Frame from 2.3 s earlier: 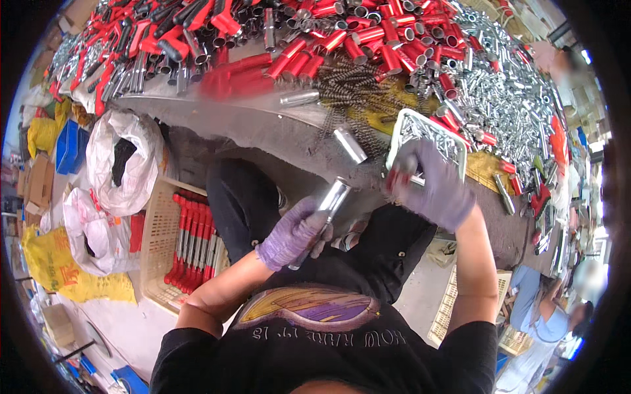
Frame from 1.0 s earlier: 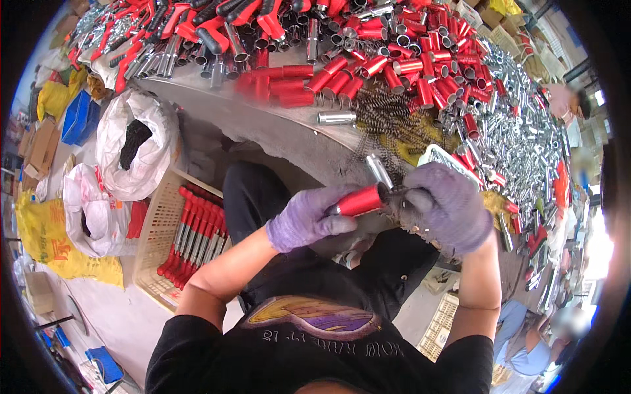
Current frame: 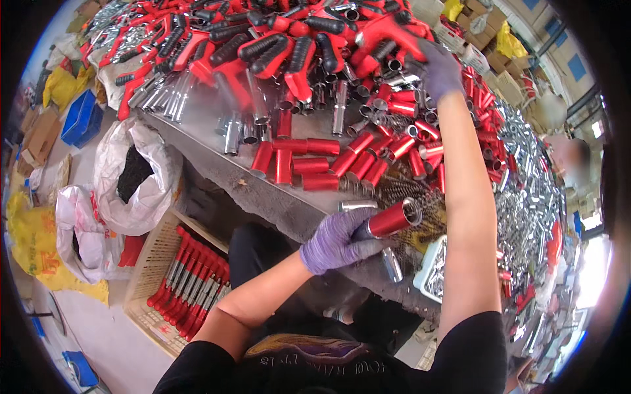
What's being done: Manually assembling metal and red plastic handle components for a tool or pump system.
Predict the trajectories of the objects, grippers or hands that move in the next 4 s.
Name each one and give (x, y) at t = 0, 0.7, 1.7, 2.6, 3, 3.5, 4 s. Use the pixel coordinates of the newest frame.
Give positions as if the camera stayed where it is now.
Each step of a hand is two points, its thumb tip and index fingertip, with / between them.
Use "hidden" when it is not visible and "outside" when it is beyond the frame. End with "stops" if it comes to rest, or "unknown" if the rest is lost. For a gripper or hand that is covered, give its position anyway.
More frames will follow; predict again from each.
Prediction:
chrome barrel assembly: (362, 231) (377, 233) (382, 254) (377, 252) (374, 262) (373, 257) (373, 262)
red metal sleeve: (391, 220) (409, 228) (415, 256) (411, 258) (407, 265) (405, 264) (401, 272)
red and black pistol-grip handle: (386, 34) (499, 232) (469, 263) (463, 273) (461, 278) (458, 282) (451, 295)
wide coil spring: (415, 211) (435, 224) hidden hidden hidden hidden hidden
left hand: (383, 248)/(383, 212) (386, 254)/(389, 226) (388, 269)/(393, 243) (380, 271)/(392, 240) (381, 274)/(385, 248) (388, 275)/(391, 246) (380, 284)/(393, 261)
right hand: (422, 42)/(417, 40) (500, 261)/(508, 215) (460, 282)/(469, 250) (449, 291)/(461, 259) (446, 296)/(457, 262) (446, 294)/(456, 266) (433, 312)/(448, 282)

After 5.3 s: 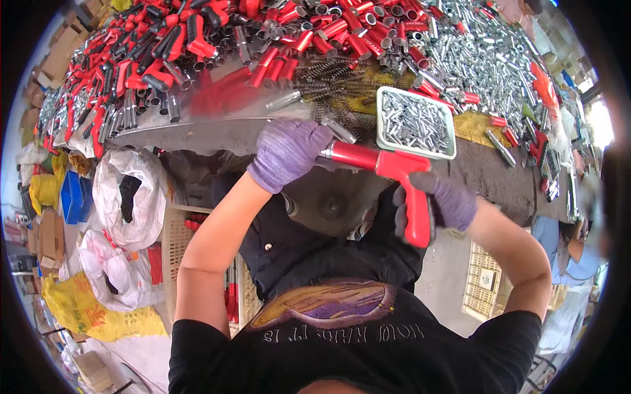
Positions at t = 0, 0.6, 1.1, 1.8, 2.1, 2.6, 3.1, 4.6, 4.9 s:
chrome barrel assembly: (323, 151) (309, 84) (290, 129) (364, 152) (368, 149) (353, 156) (351, 148) (370, 150) (370, 150)
red metal sleeve: (354, 156) (367, 132) hidden hidden hidden hidden hidden hidden hidden
red and black pistol-grip handle: (409, 182) (422, 180) (383, 185) (315, 191) (315, 190) (319, 193) (337, 180) (315, 200) (331, 206)
small metal nozzle: hidden hidden hidden (454, 81) (390, 129) (374, 131) (360, 132) (391, 140) (391, 141)
left hand: (320, 155)/(323, 140) (284, 84)/(285, 74) (337, 157)/(329, 159) (375, 168)/(373, 153) (373, 169)/(373, 150) (364, 174)/(366, 161) (361, 164)/(357, 157) (377, 169)/(375, 152) (381, 170)/(378, 148)
right hand: (408, 189)/(404, 179) (402, 199)/(409, 168) (440, 99)/(452, 87) (459, 77)/(451, 81) (405, 117)/(391, 119) (379, 131)/(382, 123) (432, 71)/(425, 58) (393, 154)/(375, 121) (390, 155)/(379, 125)

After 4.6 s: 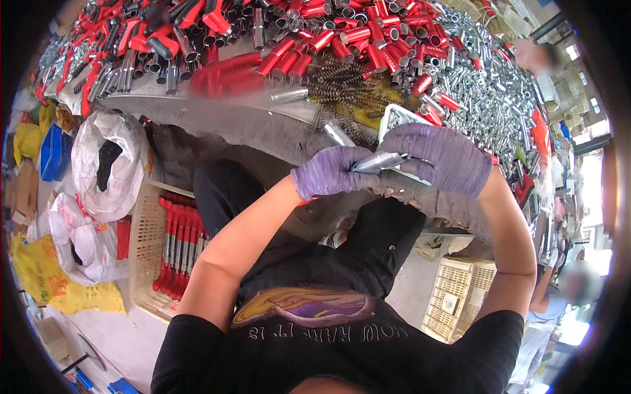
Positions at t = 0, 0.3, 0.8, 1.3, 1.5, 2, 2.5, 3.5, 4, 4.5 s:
chrome barrel assembly: (370, 164) (372, 164) (366, 167) (301, 201) (326, 216) (329, 221) (331, 222) hidden hidden (322, 181)
red metal sleeve: hidden hidden hidden (352, 230) (349, 230) (348, 234) (349, 232) hidden hidden (360, 208)
red and black pistol-grip handle: (305, 203) (321, 213) (348, 230) (375, 246) (361, 238) (343, 230) (349, 227) hidden hidden (381, 243)
small metal nozzle: (393, 159) (393, 160) (398, 159) (260, 179) (300, 198) (305, 207) (308, 207) hidden hidden hidden
left hand: (375, 185)/(374, 167) (378, 187)/(378, 164) (376, 190)/(373, 169) (305, 188)/(303, 188) (322, 203)/(326, 205) (342, 226)/(344, 227) (343, 223)/(345, 226) (352, 234)/(353, 231) (344, 233)/(339, 227) (272, 156)/(279, 154)
right hand: (398, 175)/(388, 139) (396, 176)/(391, 144) (393, 179)/(392, 147) (368, 267)/(364, 220) (353, 256)/(354, 230) (341, 240)/(342, 224) (344, 235)/(344, 220) (318, 232)/(322, 217) (312, 240)/(311, 230) (380, 211)/(365, 222)

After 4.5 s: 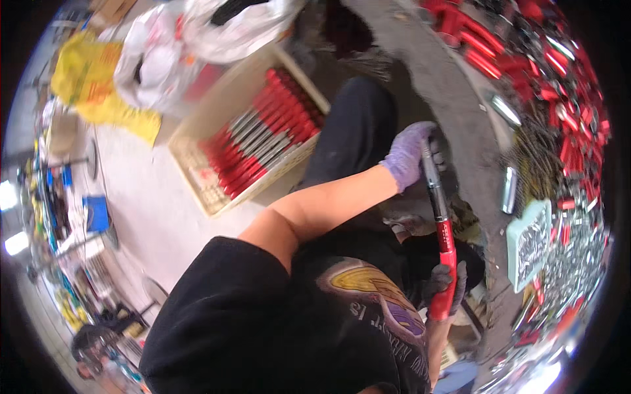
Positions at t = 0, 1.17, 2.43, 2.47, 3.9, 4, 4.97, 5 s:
chrome barrel assembly: (433, 182) (258, 147) hidden hidden hidden hidden hidden hidden
red metal sleeve: (446, 236) (237, 164) hidden hidden hidden hidden hidden hidden
red and black pistol-grip handle: (444, 286) (225, 174) hidden hidden hidden hidden hidden hidden
slotted steel inner tube: hidden hidden (527, 231) (516, 221) (441, 139) (444, 136) (515, 45) (519, 48)
left hand: (425, 130)/(431, 135) (234, 156)/(234, 142) (507, 258)/(515, 237) (501, 243)/(507, 229) (435, 139)/(436, 139) (436, 134)/(436, 135) (533, 98)/(521, 71) (536, 100)/(524, 74)
right hand: (466, 261)/(447, 258) (368, 197)/(377, 181) (541, 234)/(550, 214) (543, 214)/(545, 195) (544, 109)/(549, 106) (541, 119)/(542, 112) (573, 157)/(561, 152) (576, 161)/(564, 156)

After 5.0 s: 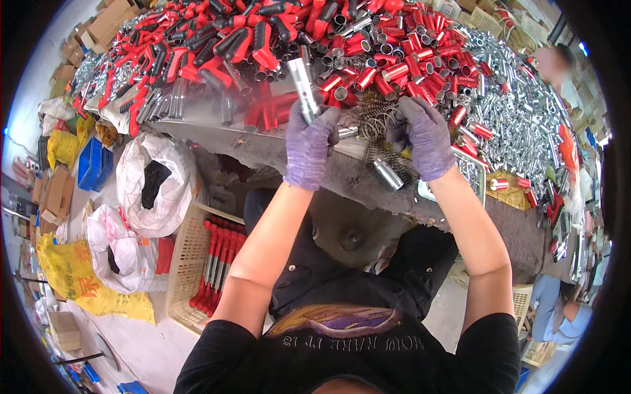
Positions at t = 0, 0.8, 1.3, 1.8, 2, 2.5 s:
slotted steel inner tube: (304, 92) (359, 79) (278, 131) (298, 166) (326, 180) (401, 217)
long chrome outer tube: (307, 59) (307, 59) (303, 71) (345, 46) (388, 116) (475, 214)
left hand: (339, 109)/(323, 101) (365, 94)/(352, 82) (271, 140)/(273, 132) (285, 169)/(296, 170) (310, 180)/(322, 179) (390, 214)/(396, 213)
right hand: (405, 100)/(396, 108) (433, 52)/(429, 44) (294, 66)/(297, 58) (353, 30)/(349, 32) (393, 112)/(382, 114) (494, 215)/(489, 188)

